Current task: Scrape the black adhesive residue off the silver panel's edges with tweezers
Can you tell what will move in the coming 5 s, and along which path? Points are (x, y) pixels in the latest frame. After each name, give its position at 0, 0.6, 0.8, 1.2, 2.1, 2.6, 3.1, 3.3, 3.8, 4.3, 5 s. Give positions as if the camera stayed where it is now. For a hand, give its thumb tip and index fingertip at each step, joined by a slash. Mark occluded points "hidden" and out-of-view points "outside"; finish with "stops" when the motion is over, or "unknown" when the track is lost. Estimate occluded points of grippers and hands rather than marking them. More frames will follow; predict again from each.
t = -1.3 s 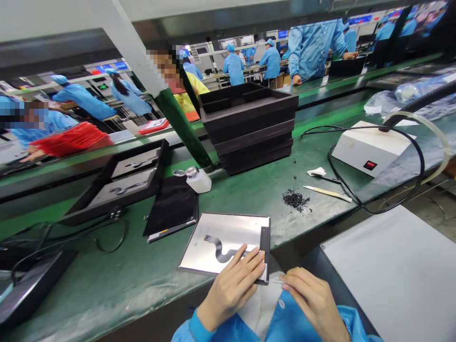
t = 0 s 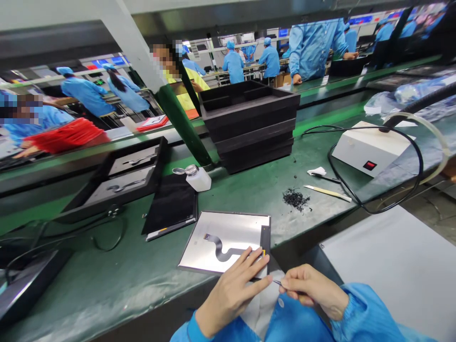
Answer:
left hand: (256, 282)/(271, 277) (255, 281)/(268, 272) (256, 279)/(264, 268) (255, 280)/(265, 270) (257, 280)/(266, 268) (257, 279)/(266, 269) (257, 279)/(267, 268) (257, 279)/(267, 268) (257, 280)/(267, 269) (254, 281)/(269, 278) (257, 278)/(265, 269)
right hand: (277, 280)/(282, 292) (280, 277)/(287, 294) (275, 277)/(288, 292) (277, 276)/(281, 290) (286, 282)/(279, 282) (284, 282)/(277, 283) (284, 281)/(277, 283) (285, 280)/(278, 285) (276, 279)/(283, 292) (274, 279)/(283, 286) (284, 283)/(277, 281)

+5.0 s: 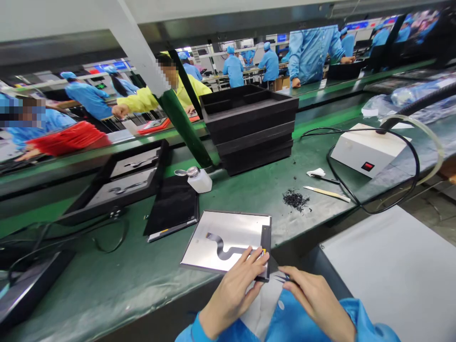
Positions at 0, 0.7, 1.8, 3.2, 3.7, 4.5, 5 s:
metal tweezers: (285, 278) (282, 279) (279, 282) (285, 279) (286, 276) (293, 268) (284, 262)
left hand: (257, 278)/(266, 269) (258, 279)/(266, 269) (258, 278)/(266, 265) (257, 277)/(264, 255) (258, 278)/(255, 249) (257, 277)/(255, 247) (266, 266)/(270, 262)
right hand: (284, 282)/(278, 281) (283, 284)/(278, 286) (276, 278)/(280, 290) (281, 274)/(284, 289) (284, 270)/(287, 284) (292, 262)/(295, 277) (284, 257)/(284, 270)

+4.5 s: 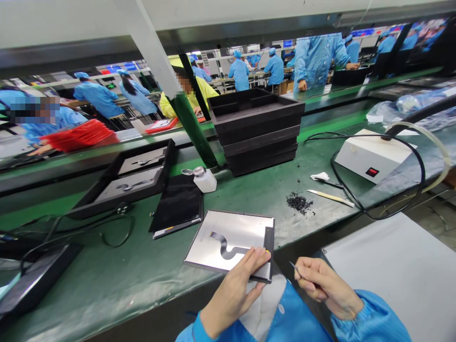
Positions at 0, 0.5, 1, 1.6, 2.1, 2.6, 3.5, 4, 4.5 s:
metal tweezers: (296, 270) (287, 264) (285, 256) (280, 269) (281, 272) (282, 269) (283, 264) (280, 269) (282, 274)
left hand: (260, 278)/(259, 248) (269, 267)/(273, 264) (267, 258)/(270, 264) (264, 256)/(266, 262) (264, 247)/(271, 255) (270, 263)/(271, 265) (266, 259)/(270, 267) (264, 255)/(266, 264) (269, 255)/(273, 265)
right hand: (296, 264)/(298, 279) (287, 259)/(287, 272) (285, 254)/(288, 268) (279, 264)/(282, 275) (280, 266)/(283, 280) (282, 264)/(286, 277) (281, 261)/(285, 274) (278, 267)/(283, 276) (280, 267)/(287, 284)

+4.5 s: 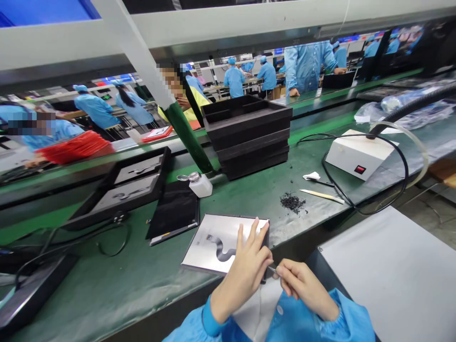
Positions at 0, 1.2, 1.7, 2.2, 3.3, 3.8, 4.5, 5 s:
metal tweezers: (277, 273) (276, 270) (275, 274) (276, 271) (285, 252) (293, 242) (297, 221) (299, 213)
left hand: (264, 255)/(268, 264) (263, 253)/(267, 257) (250, 275)/(264, 256) stops
right hand: (274, 265)/(283, 283) (274, 268)/(277, 278) (272, 270)/(277, 283) (273, 266)/(277, 282) (284, 247)/(289, 263) (290, 236)/(294, 251) (296, 216)/(298, 230) (297, 205)/(299, 218)

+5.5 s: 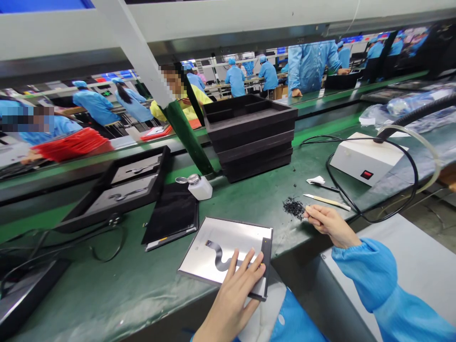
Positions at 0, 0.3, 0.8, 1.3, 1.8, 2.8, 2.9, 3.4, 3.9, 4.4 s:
metal tweezers: (306, 213) (307, 211) (307, 210) (288, 235) (276, 266) (275, 268) (275, 270) (276, 270) (284, 257) (293, 244)
left hand: (248, 285)/(266, 266) (248, 285)/(266, 266) (266, 304)/(266, 265) (263, 251)/(265, 261) (261, 247)/(264, 256) (267, 248)/(271, 250) (261, 250)/(268, 240) (252, 256)/(268, 239) stops
right hand: (305, 206)/(305, 218) (305, 203)/(306, 215) (306, 204)/(306, 216) (287, 237)/(287, 245) (271, 265)/(279, 273) (275, 270)/(276, 279) (275, 269)/(275, 280) (278, 264)/(276, 279) (285, 251)/(285, 267) (292, 237)/(293, 253)

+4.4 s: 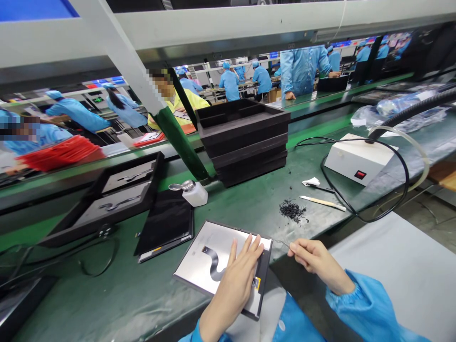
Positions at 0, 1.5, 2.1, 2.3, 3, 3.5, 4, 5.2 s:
metal tweezers: (290, 248) (302, 208) (282, 249) (285, 242) (276, 273) (275, 277) (274, 277) (295, 246)
left hand: (250, 263)/(265, 245) (249, 263)/(264, 246) (265, 253)/(269, 258) (259, 258)/(264, 266) (265, 262)/(270, 273) (263, 265)/(270, 275) (258, 261)/(269, 244) (258, 261)/(269, 243)
right hand: (289, 242)/(291, 257) (299, 201)/(300, 212) (285, 241)/(287, 257) (282, 244)/(286, 255) (274, 273)/(276, 287) (273, 277)/(271, 285) (276, 276)/(271, 288) (296, 242)/(294, 257)

